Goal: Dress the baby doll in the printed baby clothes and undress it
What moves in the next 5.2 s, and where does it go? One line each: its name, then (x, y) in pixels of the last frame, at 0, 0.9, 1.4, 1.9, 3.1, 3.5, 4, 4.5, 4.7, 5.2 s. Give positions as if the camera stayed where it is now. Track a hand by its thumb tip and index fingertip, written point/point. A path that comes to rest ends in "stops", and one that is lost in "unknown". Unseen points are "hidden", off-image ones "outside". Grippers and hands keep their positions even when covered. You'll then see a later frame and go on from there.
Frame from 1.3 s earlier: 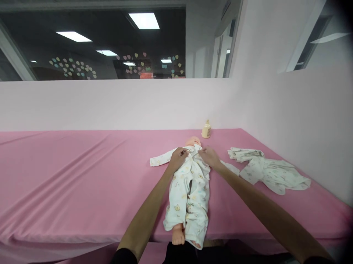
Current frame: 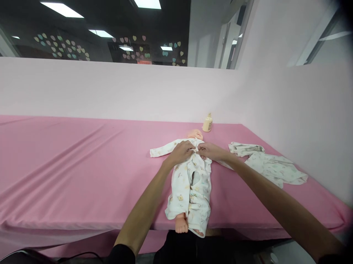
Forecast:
printed baby wrap top: (194, 150) (194, 149) (195, 148) (204, 149) (169, 153) (169, 158) (168, 159) stops
left hand: (192, 151)/(196, 152) (192, 151)/(194, 154) (191, 149)/(194, 153) (160, 141)/(163, 141) (167, 142)/(165, 146) (161, 148)/(160, 151) (164, 147)/(163, 149) unknown
right hand: (197, 153)/(202, 154) (198, 151)/(200, 154) (203, 150)/(204, 152) (230, 148)/(231, 150) (177, 151)/(173, 146) (182, 143)/(182, 138) (175, 148)/(172, 144) (175, 144)/(174, 141) (171, 147)/(170, 143) (204, 140)/(202, 140)

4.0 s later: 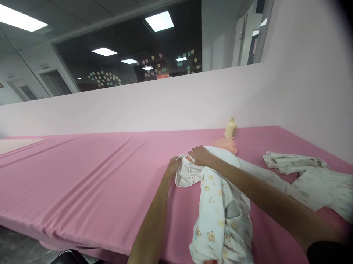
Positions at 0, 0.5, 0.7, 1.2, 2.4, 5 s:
baby doll with white body: (222, 173) (224, 173) (222, 172) (222, 171) (215, 171) (221, 169)
printed baby wrap top: (188, 173) (187, 174) (187, 174) (185, 173) hidden (270, 182)
right hand: (194, 161)/(191, 156) (194, 157)/(194, 153) (190, 161)/(189, 156) (229, 153)/(226, 152) unknown

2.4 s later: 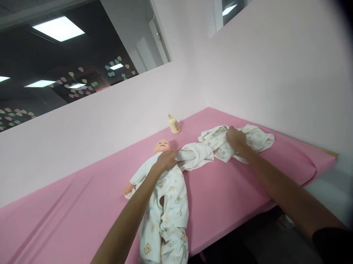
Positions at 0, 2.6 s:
left hand: (175, 161)/(179, 152) (147, 176)/(154, 174)

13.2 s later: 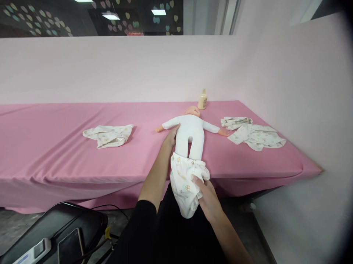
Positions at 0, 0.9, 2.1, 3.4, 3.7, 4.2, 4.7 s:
printed baby pants: (188, 182) (190, 187) (188, 186) (191, 232) (197, 234) (195, 216) (179, 209)
right hand: (195, 176)/(192, 169) (193, 188)/(195, 175) (200, 181)/(196, 172) (201, 251)/(190, 237) (207, 250)/(196, 234) (203, 220)/(196, 209) (201, 197)/(203, 191)

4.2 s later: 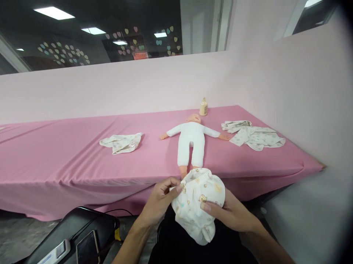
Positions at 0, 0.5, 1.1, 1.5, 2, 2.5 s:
printed baby pants: (199, 202) (184, 195) (193, 163) (197, 158) (205, 168) (203, 195)
left hand: (182, 188)/(182, 192) (178, 178)/(173, 177) (172, 137)/(163, 140) (185, 125)/(178, 140) (191, 150)/(183, 128) (195, 188)/(192, 174)
right hand: (205, 204)/(199, 197) (201, 184)/(204, 181) (217, 139)/(231, 136) (205, 118)/(212, 126) (204, 140)/(202, 123) (220, 127)/(222, 125)

